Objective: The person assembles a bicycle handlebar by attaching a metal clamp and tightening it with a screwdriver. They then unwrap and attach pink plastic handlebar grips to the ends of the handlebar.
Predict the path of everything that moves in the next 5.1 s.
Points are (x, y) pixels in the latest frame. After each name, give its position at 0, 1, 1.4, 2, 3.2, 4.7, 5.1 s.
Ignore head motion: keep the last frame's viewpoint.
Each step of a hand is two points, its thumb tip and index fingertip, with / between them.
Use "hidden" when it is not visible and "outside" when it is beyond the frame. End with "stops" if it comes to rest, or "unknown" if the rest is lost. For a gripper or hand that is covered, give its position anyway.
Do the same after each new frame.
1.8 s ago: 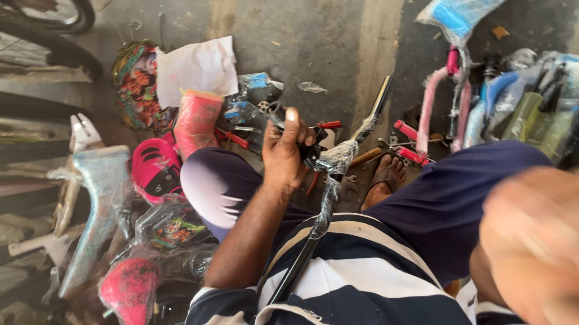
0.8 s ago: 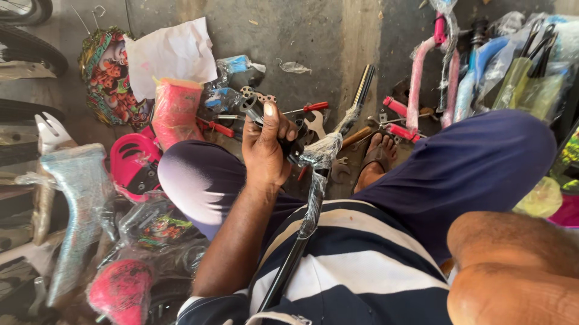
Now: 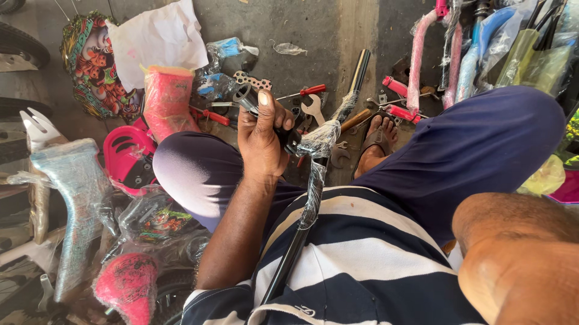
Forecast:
black handlebar with stem and clamp: (317, 153) (291, 145) (298, 148) (320, 160) (342, 173) (324, 172) (252, 141)
left hand: (264, 98)/(270, 101) (305, 150)/(294, 133) (310, 159)/(298, 141) (327, 171)/(319, 151) (335, 184)/(326, 173) (334, 181)/(331, 150) (295, 211)/(280, 167)
right hand: (471, 230)/(478, 219) (305, 159)/(296, 129) (307, 156)/(304, 130) (336, 170)/(328, 142) (355, 172)/(341, 162) (339, 165)/(326, 165) (314, 178)/(289, 159)

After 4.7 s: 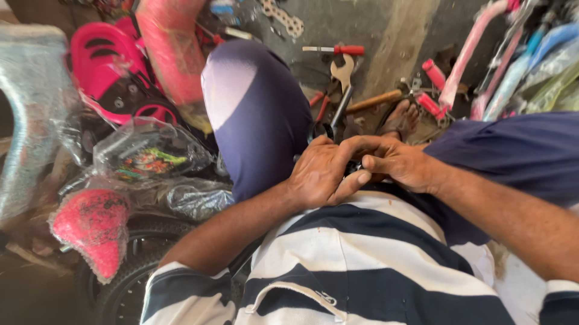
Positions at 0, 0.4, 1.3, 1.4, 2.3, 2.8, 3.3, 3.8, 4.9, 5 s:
black handlebar with stem and clamp: (348, 162) (295, 114) (238, 166) (241, 164) (241, 171) (254, 167) (251, 163) (254, 175) (263, 180) (260, 179)
left hand: (364, 178)/(367, 142) (332, 210)/(332, 159) (271, 203)/(185, 149) (261, 199)/(211, 141) (242, 204)/(225, 136) (247, 192)/(239, 133) (261, 182)/(238, 135) (279, 207)/(251, 151) (235, 182)/(241, 162) (244, 193)/(239, 162)
right hand: (366, 159)/(344, 153) (367, 180)/(324, 143) (283, 168)/(239, 139) (278, 172)/(240, 140) (253, 169)/(233, 152) (264, 147)/(243, 146) (262, 159)/(253, 100) (273, 186)/(251, 120) (271, 168)/(259, 147) (272, 173)/(260, 153)

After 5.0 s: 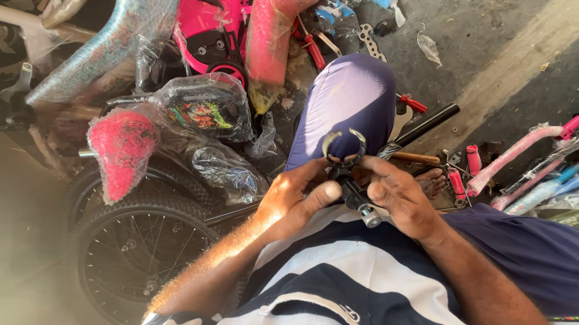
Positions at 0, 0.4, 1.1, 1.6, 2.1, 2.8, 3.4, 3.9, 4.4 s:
black handlebar with stem and clamp: (348, 185) (348, 184) (345, 185) (343, 187) (343, 186) (341, 173) (344, 171) (345, 171) (343, 154)
left hand: (339, 191)/(331, 161) (343, 204)/(339, 168) (342, 201)/(336, 175) (339, 211)/(316, 154) (339, 203)/(329, 157) (341, 200)/(324, 145) (343, 188)/(337, 149) (345, 197)/(337, 158) (326, 170)/(333, 139)
right hand: (371, 186)/(350, 162) (370, 186)/(350, 172) (361, 183)/(344, 172) (358, 188)/(342, 169) (356, 187)/(351, 190) (357, 189)/(347, 162) (347, 194)/(350, 157) (341, 193)/(350, 155) (354, 176)/(352, 149)

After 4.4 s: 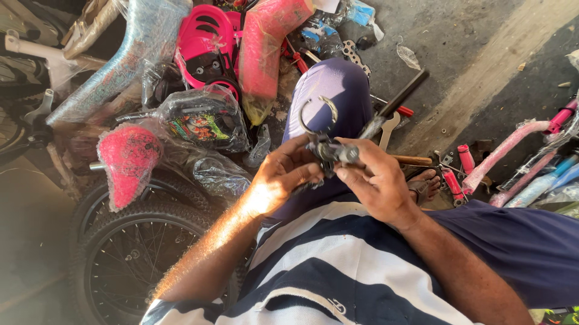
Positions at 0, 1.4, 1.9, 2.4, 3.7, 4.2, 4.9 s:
black handlebar with stem and clamp: (329, 153) (332, 157) (334, 162) (334, 167) (325, 138) stops
left hand: (314, 169)/(320, 140) (324, 169)/(321, 136) (334, 177)/(331, 141) (337, 182)/(323, 145) (294, 120)/(292, 108) (320, 154)/(306, 99) (313, 151)/(315, 105)
right hand: (340, 173)/(337, 148) (338, 172)/(338, 157) (337, 176)/(338, 143) (356, 162)/(332, 150) (334, 155)/(337, 122) (328, 146)/(330, 118) (321, 141)/(328, 119)

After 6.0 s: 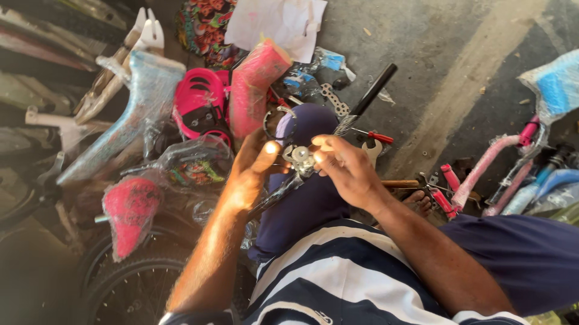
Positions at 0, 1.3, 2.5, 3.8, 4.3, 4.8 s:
black handlebar with stem and clamp: (306, 162) (315, 189) (306, 174) (394, 131) (374, 120) (385, 126)
left hand: (270, 144)/(275, 131) (313, 208)/(312, 183) (267, 150)/(268, 136) (402, 151)/(401, 116) (373, 119)/(379, 110) (393, 141)/(391, 122)
right hand: (319, 157)/(315, 143) (328, 195)/(314, 173) (305, 182)/(309, 156) (395, 140)/(387, 121) (404, 134)/(404, 124) (400, 130)/(400, 129)

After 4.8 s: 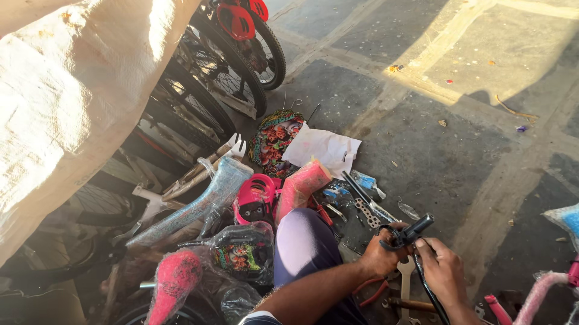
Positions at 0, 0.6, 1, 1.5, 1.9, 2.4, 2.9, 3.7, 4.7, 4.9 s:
black handlebar with stem and clamp: (404, 237) (403, 232) (403, 233) (401, 234) (401, 236) (399, 236) (396, 235) (392, 230) (327, 246) (333, 243)
left hand: (412, 249)/(410, 233) (407, 244)/(403, 223) (407, 246)/(403, 225) (408, 247)/(403, 227) (408, 247)/(403, 229) (407, 247)/(401, 230) (405, 245)/(400, 228) (394, 234)/(392, 223) (311, 256)/(322, 249) (319, 256)/(325, 243)
right hand: (419, 242)/(420, 243) (416, 238)/(413, 239) (416, 239)/(413, 240) (415, 239)/(412, 239) (414, 240)/(411, 244) (413, 240)/(413, 242) (411, 238)/(410, 241) (410, 239)/(400, 225) (335, 243)/(337, 231) (346, 241)/(347, 230)

